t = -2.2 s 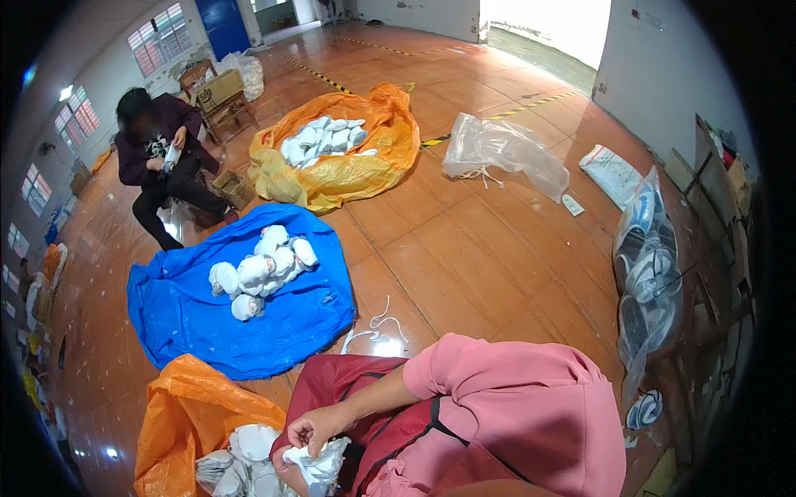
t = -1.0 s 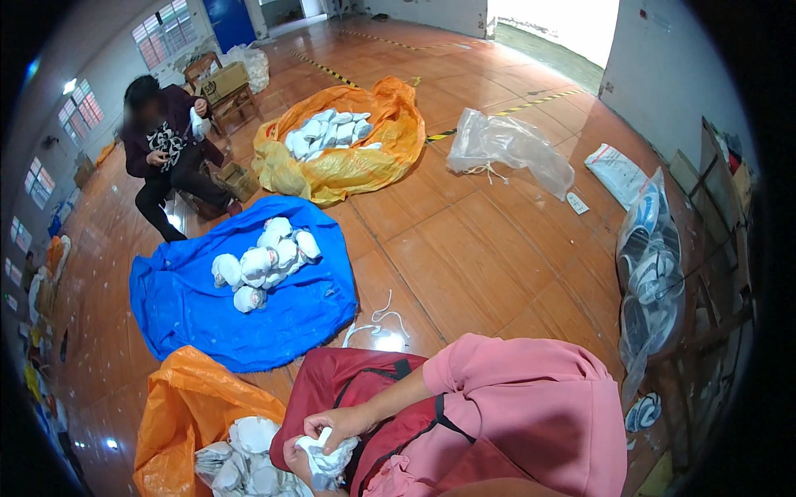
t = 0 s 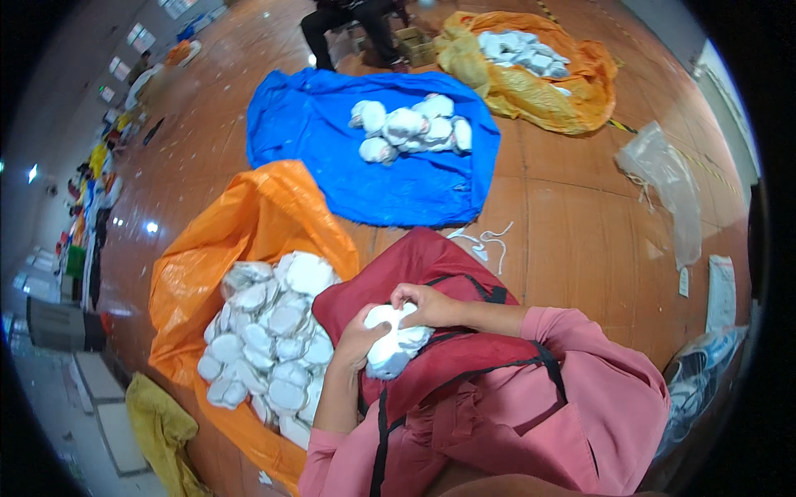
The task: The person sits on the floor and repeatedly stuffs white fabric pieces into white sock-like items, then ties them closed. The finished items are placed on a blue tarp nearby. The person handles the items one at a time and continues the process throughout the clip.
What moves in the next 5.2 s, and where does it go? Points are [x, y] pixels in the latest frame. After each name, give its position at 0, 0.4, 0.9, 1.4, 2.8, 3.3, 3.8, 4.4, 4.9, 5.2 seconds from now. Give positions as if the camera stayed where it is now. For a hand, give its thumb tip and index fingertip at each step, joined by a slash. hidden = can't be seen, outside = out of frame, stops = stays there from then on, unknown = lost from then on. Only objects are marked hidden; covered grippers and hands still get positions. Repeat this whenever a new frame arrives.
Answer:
stack of white fabric pieces: [394, 340] [382, 342] [368, 349] [354, 349] [351, 340] [351, 352] [351, 351] [357, 344] [363, 346] [364, 346]
left hand: [390, 326]/[388, 308] [374, 325]/[368, 320] [354, 327]/[352, 325] [339, 330]/[336, 328] [334, 317]/[336, 316] [338, 330]/[338, 328] [338, 326]/[341, 323] [346, 320]/[344, 317] stops
right hand: [401, 328]/[395, 309] [388, 329]/[379, 314] [363, 340]/[361, 332] [352, 337]/[346, 322] [345, 315]/[343, 311] [358, 340]/[353, 334] [352, 343]/[350, 329] [356, 329]/[353, 317] stops

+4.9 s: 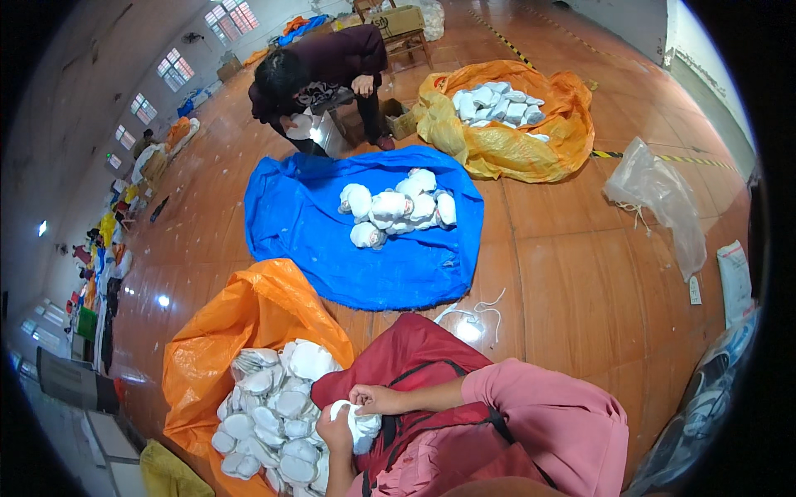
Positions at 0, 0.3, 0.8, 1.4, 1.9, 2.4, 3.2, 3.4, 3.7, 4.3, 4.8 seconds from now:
stack of white fabric pieces: [359, 427] [360, 428] [356, 427] [358, 425] [368, 424] [370, 428] [375, 431] [373, 432] [370, 432] [374, 436] [379, 429]
left hand: [345, 406]/[343, 404] [344, 407]/[343, 405] [341, 406]/[340, 404] [340, 407]/[340, 405] [347, 407]/[335, 405] [357, 413]/[355, 405] [353, 410]/[357, 407] [351, 411]/[355, 407] [349, 411]/[354, 406] [363, 426]/[363, 417] [364, 417]/[365, 412]
right hand: [355, 415]/[353, 404] [354, 415]/[349, 405] [353, 418]/[348, 407] [355, 415]/[353, 401] [369, 407]/[365, 398] [371, 411]/[366, 404] [374, 411]/[367, 413] [375, 418]/[365, 416] [367, 423]/[360, 412] [379, 418]/[374, 412] [379, 419]/[378, 416]

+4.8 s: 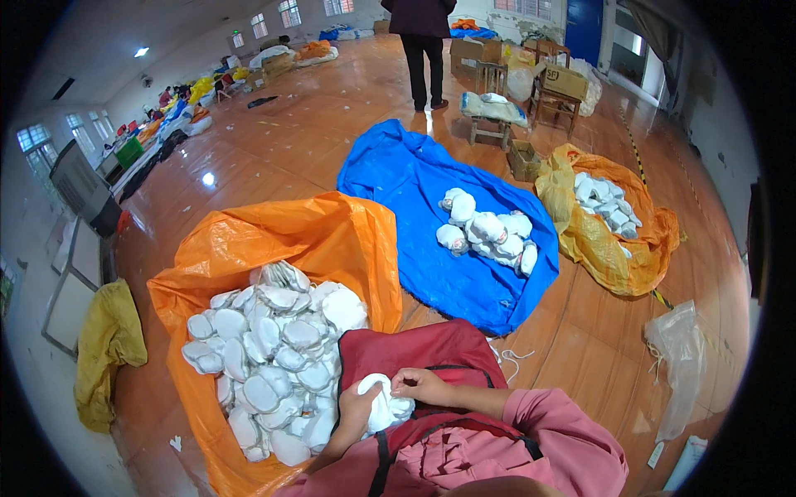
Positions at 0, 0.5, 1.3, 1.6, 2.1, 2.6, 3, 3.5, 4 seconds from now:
stack of white fabric pieces: [384, 403] [372, 403] [391, 388] [380, 369] [371, 367] [375, 371] [373, 371] [380, 369] [387, 371]
left hand: [378, 384]/[379, 381] [371, 384]/[369, 375] [388, 378]/[389, 369] [370, 351]/[374, 347] [365, 349]/[366, 348] [365, 354]/[362, 357] [362, 355]/[358, 358] [372, 361]/[356, 355] [384, 366]/[375, 351]
right hand: [394, 393]/[393, 390] [386, 399]/[388, 390] [401, 366]/[401, 359] [400, 361]/[398, 351] [385, 374]/[388, 353] [385, 370]/[390, 354] [389, 372]/[390, 354] [391, 361]/[395, 348] [400, 356]/[404, 346]

